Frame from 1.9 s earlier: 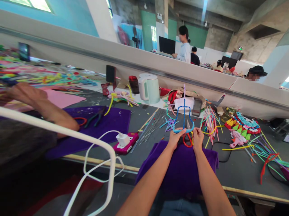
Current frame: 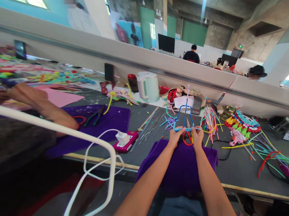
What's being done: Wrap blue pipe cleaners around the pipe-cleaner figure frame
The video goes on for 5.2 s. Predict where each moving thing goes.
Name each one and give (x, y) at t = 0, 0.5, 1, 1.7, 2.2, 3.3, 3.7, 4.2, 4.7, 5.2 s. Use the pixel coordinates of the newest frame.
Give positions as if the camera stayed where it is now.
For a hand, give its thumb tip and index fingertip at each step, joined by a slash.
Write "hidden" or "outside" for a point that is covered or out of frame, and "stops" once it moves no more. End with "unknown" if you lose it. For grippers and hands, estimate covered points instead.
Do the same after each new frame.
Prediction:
blue pipe-cleaner figure frame: (185, 119) (185, 119) (183, 120) (185, 120) (182, 118) (158, 116) (159, 117) (163, 118) (160, 119) (158, 118)
scissors with red and yellow handles: (188, 135) (188, 135) (188, 135) (188, 135) (188, 135) (191, 127) (182, 132) (181, 132) (180, 131) (185, 134)
left hand: (186, 129)/(185, 128) (186, 129)/(185, 128) (185, 129)/(184, 128) (183, 128)/(182, 128) (182, 128)/(180, 127) (165, 122)/(163, 122) (165, 123)/(164, 123) (168, 124)/(167, 124) (166, 124)/(165, 125) (166, 124)/(164, 124)
right hand: (193, 128)/(195, 129) (195, 128)/(196, 129) (195, 128)/(195, 128) (192, 128)/(192, 130) (191, 129)/(191, 130) (188, 131)/(191, 125) (182, 137)/(185, 128) (180, 138)/(185, 127) (179, 135)/(181, 127) (185, 136)/(188, 131)

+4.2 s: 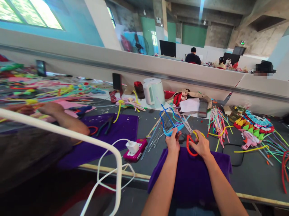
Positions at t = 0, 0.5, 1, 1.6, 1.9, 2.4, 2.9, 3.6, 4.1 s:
blue pipe-cleaner figure frame: (171, 122) (168, 124) (166, 123) (186, 121) (188, 122) (188, 121) (188, 122) (188, 121) (194, 123)
scissors with red and yellow handles: (191, 136) (189, 136) (194, 138) (196, 141) stops
left hand: (177, 129)/(175, 129) (175, 129)/(173, 130) (174, 129)/(172, 129) (188, 132)/(185, 130) (190, 132)/(187, 132) (188, 132)/(185, 131) (189, 132)/(186, 132) (191, 132)/(188, 131) (191, 131)/(191, 132)
right hand: (190, 143)/(193, 131) (189, 140)/(190, 131) (194, 140)/(197, 134) (200, 131)/(198, 131) (200, 131)/(199, 133) (200, 130)/(198, 132) (200, 130)/(198, 134) (207, 129)/(204, 131) (201, 132)/(200, 135)

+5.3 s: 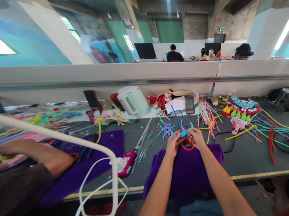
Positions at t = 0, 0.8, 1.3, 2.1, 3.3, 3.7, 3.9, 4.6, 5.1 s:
left hand: (180, 133)/(181, 131) (178, 132)/(179, 131) (181, 136)/(181, 131) (183, 135)/(182, 130) (182, 135)/(180, 128) (183, 136)/(181, 128) stops
right hand: (188, 129)/(189, 132) (188, 129)/(188, 132) (189, 128)/(188, 131) (187, 130)/(189, 133) (188, 129)/(190, 133) (190, 128)/(191, 130) (190, 128)/(190, 129) (193, 126)/(193, 127) (195, 126)/(195, 124)

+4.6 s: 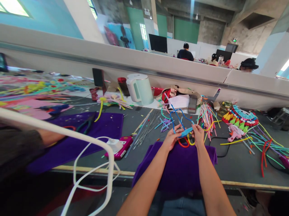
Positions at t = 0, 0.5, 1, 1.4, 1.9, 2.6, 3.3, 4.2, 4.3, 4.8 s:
blue pipe-cleaner figure frame: (182, 123) (182, 125) (184, 136) (183, 137) (184, 137) (183, 136) (180, 122) (183, 121) (182, 121) (179, 119)
left hand: (182, 134)/(181, 125) (183, 135)/(182, 125) (175, 126)/(177, 123) (176, 127)/(176, 123) (176, 127)/(177, 123) (172, 126)/(174, 123) (180, 131)/(180, 124) (181, 132)/(179, 124) (181, 132)/(179, 124) (178, 130)/(176, 124)
right hand: (193, 126)/(193, 126) (195, 126)/(194, 124) (196, 126)/(194, 125) (193, 126)/(190, 128) (193, 126)/(189, 129) (194, 126)/(190, 128) (190, 129)/(189, 129) (189, 130)/(190, 129) (192, 128)/(192, 128) (213, 125)/(215, 124)

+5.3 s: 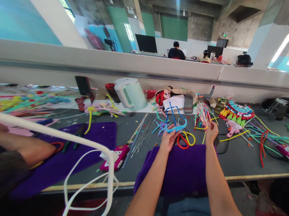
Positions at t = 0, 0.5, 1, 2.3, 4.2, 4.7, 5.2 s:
blue pipe-cleaner figure frame: (175, 120) (174, 118) (176, 119) (178, 120) (179, 121) (179, 125) (180, 128)
mint green pipe cleaner: hidden hidden hidden hidden (210, 107) (214, 100) (205, 104)
right hand: (210, 123)/(210, 123) (210, 123)/(210, 123) (213, 120)/(214, 118) (211, 116)/(212, 114) (210, 109)/(211, 108) (214, 100)/(215, 97) (204, 107)/(206, 104)

